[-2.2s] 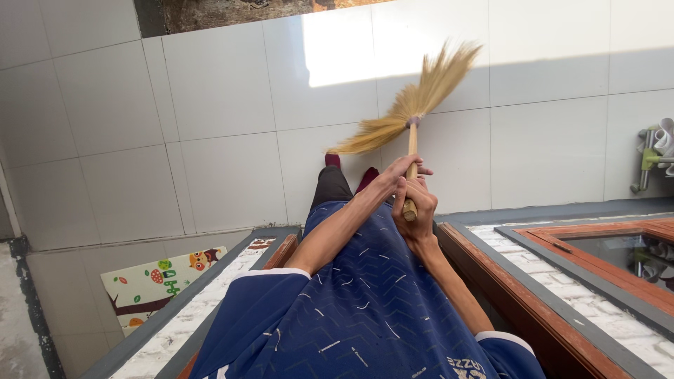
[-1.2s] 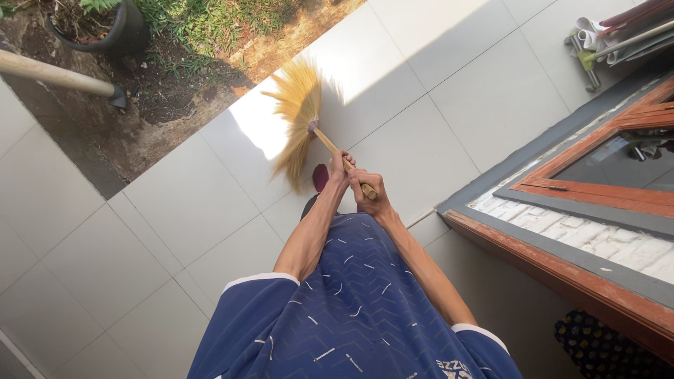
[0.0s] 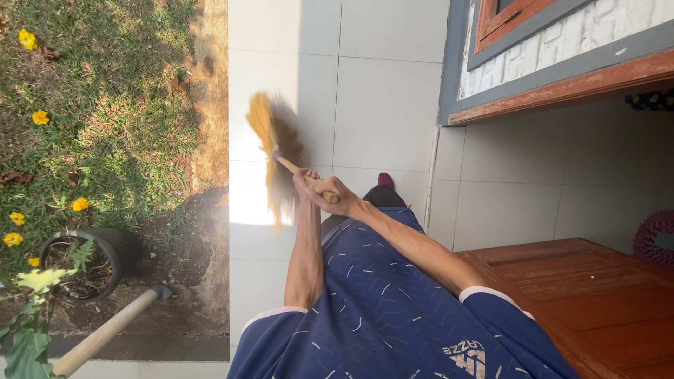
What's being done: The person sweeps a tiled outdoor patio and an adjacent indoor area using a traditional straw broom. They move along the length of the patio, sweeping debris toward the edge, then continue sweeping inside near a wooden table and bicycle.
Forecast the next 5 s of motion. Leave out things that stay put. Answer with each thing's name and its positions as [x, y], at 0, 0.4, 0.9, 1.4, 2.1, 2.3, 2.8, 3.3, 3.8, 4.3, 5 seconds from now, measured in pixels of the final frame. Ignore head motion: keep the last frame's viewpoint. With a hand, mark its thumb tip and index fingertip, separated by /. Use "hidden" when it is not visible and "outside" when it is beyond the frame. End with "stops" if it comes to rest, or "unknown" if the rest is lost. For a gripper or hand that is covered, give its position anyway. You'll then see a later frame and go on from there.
straw broom with wooden handle: [276, 154] [292, 119] [413, 83] [305, 91] [438, 37] [418, 30] outside outside outside outside outside
left hand: [306, 166]/[305, 171] [313, 156]/[312, 166] [384, 126]/[377, 131] [324, 121]/[321, 128] [405, 91]/[395, 98] [402, 77]/[392, 84] [321, 45]/[320, 52] [367, 21]/[362, 34] [354, 40]/[355, 40] [292, 20]/[293, 29] outside
right hand: [308, 193]/[321, 200] [309, 198]/[314, 204] [343, 154]/[355, 164] [338, 135]/[345, 143] [363, 98]/[371, 110] [372, 69]/[378, 84] [332, 16]/[334, 38] [318, 12]/[323, 32] [326, 4]/[333, 23] outside outside

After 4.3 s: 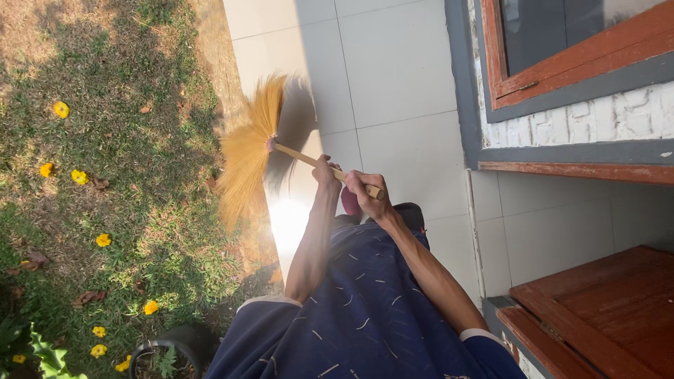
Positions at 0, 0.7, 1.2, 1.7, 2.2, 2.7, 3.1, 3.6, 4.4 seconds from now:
straw broom with wooden handle: [272, 144] [425, 74] [288, 74] [273, 245] [336, 251] [178, 208] [228, 221] [257, 190] outside
left hand: [326, 155]/[328, 161] [414, 102]/[408, 110] [337, 93]/[338, 100] [315, 204]/[320, 205] [329, 223]/[343, 221] [243, 173]/[254, 178] [270, 197]/[279, 198] [275, 169]/[278, 173] outside
right hand: [351, 173]/[354, 192] [373, 123]/[382, 133] [350, 123]/[357, 125] [344, 203]/[344, 193] [338, 217]/[340, 208] [265, 192]/[261, 183] [252, 208]/[252, 192] [254, 167]/[260, 164] outside

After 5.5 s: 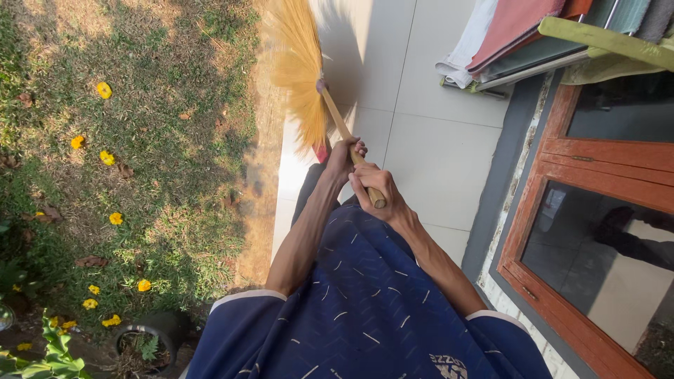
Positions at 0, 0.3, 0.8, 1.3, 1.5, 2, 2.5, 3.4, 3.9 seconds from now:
straw broom with wooden handle: [321, 86] [392, 64] [300, 43] outside outside outside outside outside outside
left hand: [359, 138]/[354, 143] [384, 120]/[376, 126] [328, 76]/[323, 82] [309, 46]/[302, 52] [343, 34]/[331, 41] outside outside outside outside
right hand: [352, 175]/[360, 190] [336, 149]/[346, 162] [306, 75]/[309, 86] [282, 18]/[289, 45] [285, 15]/[297, 37] outside outside outside outside

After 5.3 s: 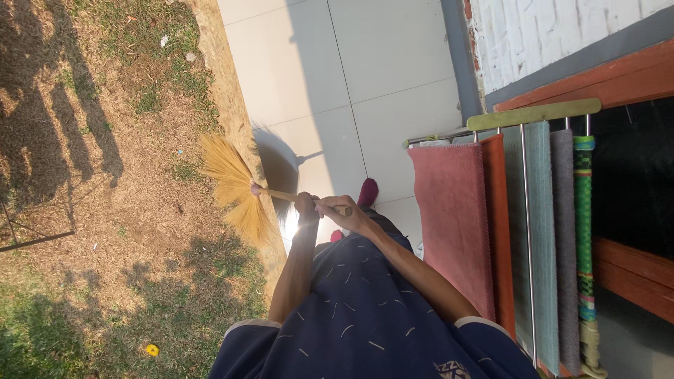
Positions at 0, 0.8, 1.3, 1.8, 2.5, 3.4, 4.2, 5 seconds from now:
straw broom with wooden handle: [256, 188] [401, 71] [337, 47] [196, 62] outside outside outside outside
left hand: [305, 192]/[309, 192] [397, 145]/[392, 147] [362, 74]/[359, 77] [278, 79]/[282, 80] [388, 10]/[387, 18] outside outside outside
right hand: [320, 207]/[319, 214] [359, 176]/[370, 182] [335, 74]/[343, 82] [264, 58]/[271, 68] outside/[339, 2] outside outside outside

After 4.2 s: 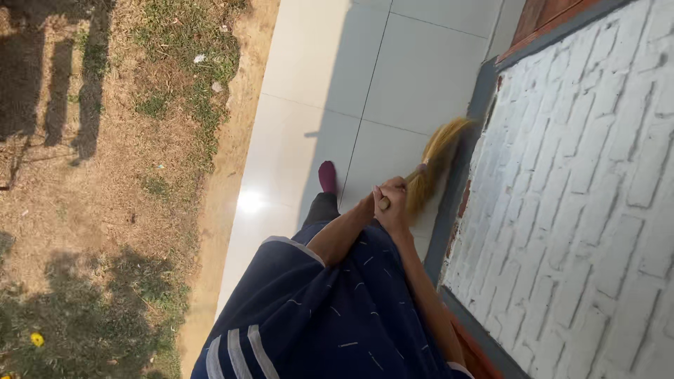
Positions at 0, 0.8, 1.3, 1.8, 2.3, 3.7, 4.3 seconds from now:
straw broom with wooden handle: [422, 169] [335, 58] [456, 117] [359, 66] outside outside outside
left hand: [410, 184]/[407, 192] [347, 124]/[346, 133] [406, 151]/[396, 153] [361, 117]/[359, 121] [384, 77]/[379, 80] [404, 50]/[401, 52] [461, 22]/[458, 29]
right hand: [375, 187]/[380, 194] [349, 136]/[355, 151] [355, 146]/[363, 161] [352, 119]/[357, 132] [385, 63]/[397, 78] [454, 21]/[452, 27] outside

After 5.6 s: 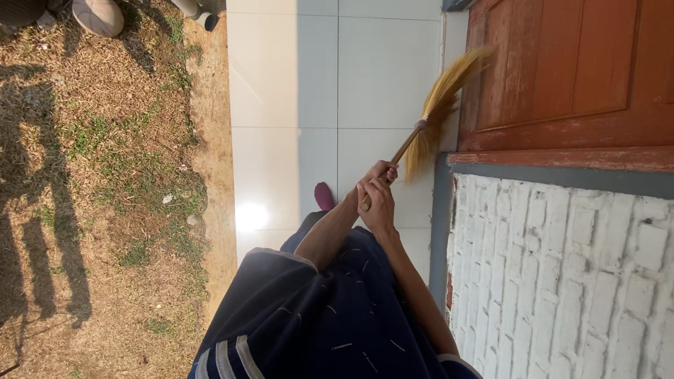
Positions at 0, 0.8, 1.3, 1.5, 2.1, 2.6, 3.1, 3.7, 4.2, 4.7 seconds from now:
straw broom with wooden handle: [421, 125] [240, 114] [375, 37] [430, 32] [340, 1] outside outside outside outside outside
left hand: [403, 161]/[393, 164] [283, 180]/[283, 184] [370, 124]/[370, 130] [419, 98]/[408, 118] [383, 60]/[394, 70] [297, 67]/[306, 69] [284, 43]/[292, 47] [263, 2]/[272, 8] outside outside
right hand: [360, 184]/[366, 191] [312, 170]/[309, 172] [360, 90]/[359, 99] [413, 82]/[412, 89] [363, 42]/[363, 44] [430, 8]/[421, 5] outside outside outside outside

